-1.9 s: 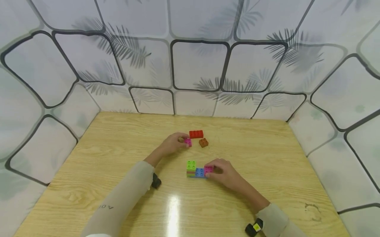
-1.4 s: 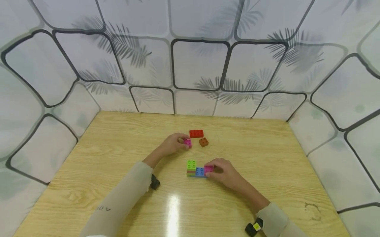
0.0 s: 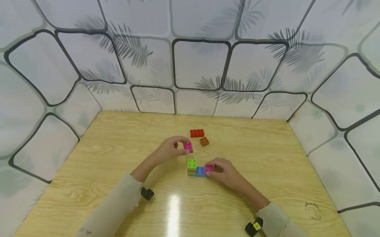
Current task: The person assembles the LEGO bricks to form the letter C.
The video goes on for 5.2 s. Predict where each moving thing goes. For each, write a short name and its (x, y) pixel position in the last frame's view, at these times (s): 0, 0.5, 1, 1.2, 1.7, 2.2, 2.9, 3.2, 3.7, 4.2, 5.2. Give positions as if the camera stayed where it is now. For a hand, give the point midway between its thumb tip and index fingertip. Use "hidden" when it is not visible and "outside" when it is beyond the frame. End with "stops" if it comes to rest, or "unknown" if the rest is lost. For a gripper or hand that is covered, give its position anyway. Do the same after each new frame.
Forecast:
small pink LEGO brick: (188, 147) (191, 157) (192, 161) stops
left hand: (190, 147) (194, 157) (194, 161) stops
right hand: (206, 169) (206, 170) (206, 170) (206, 169) (206, 169) (204, 164) (195, 162) (195, 162) (195, 162) (196, 162) (200, 131)

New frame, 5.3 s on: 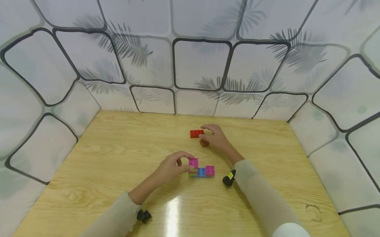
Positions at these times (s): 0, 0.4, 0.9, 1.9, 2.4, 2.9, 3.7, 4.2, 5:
long red LEGO brick: (197, 134) (196, 134) (196, 134) (198, 132) (201, 135) (208, 144) (205, 160) stops
right hand: (199, 131) (197, 131) (195, 132) (197, 132) (199, 134) (206, 145) (204, 160) stops

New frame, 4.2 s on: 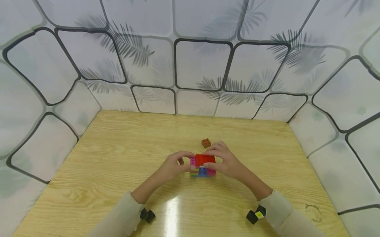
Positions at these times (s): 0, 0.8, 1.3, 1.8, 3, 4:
right hand: (203, 161) (203, 161) (203, 161) (206, 159) (206, 160) (207, 141)

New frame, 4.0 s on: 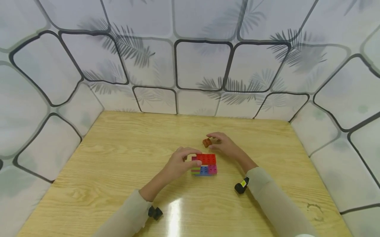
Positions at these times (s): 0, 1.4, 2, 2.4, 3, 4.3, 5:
small brown LEGO brick: (207, 142) (212, 145) (219, 151) (221, 158) (220, 162) stops
right hand: (208, 141) (212, 144) (219, 150) (221, 158) (219, 163) (216, 161) (215, 161)

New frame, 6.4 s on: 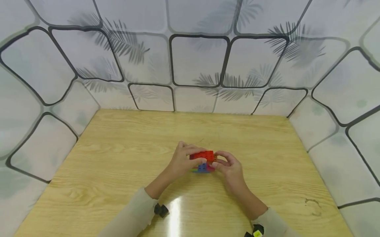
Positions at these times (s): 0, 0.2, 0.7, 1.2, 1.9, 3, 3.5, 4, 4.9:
left hand: (206, 155) (206, 156) (206, 156) (206, 156) (206, 155) (206, 156) (206, 156) (204, 153) (193, 157)

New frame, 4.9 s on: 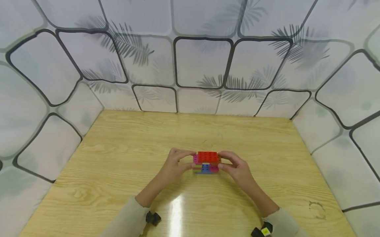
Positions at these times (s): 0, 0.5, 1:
small pink LEGO brick: (195, 159) (196, 150) (197, 144)
long red LEGO brick: (208, 157) (206, 146) (205, 139)
small brown LEGO brick: (219, 159) (215, 151) (212, 144)
left hand: (196, 158) (195, 148) (195, 143)
right hand: (218, 160) (217, 151) (215, 143)

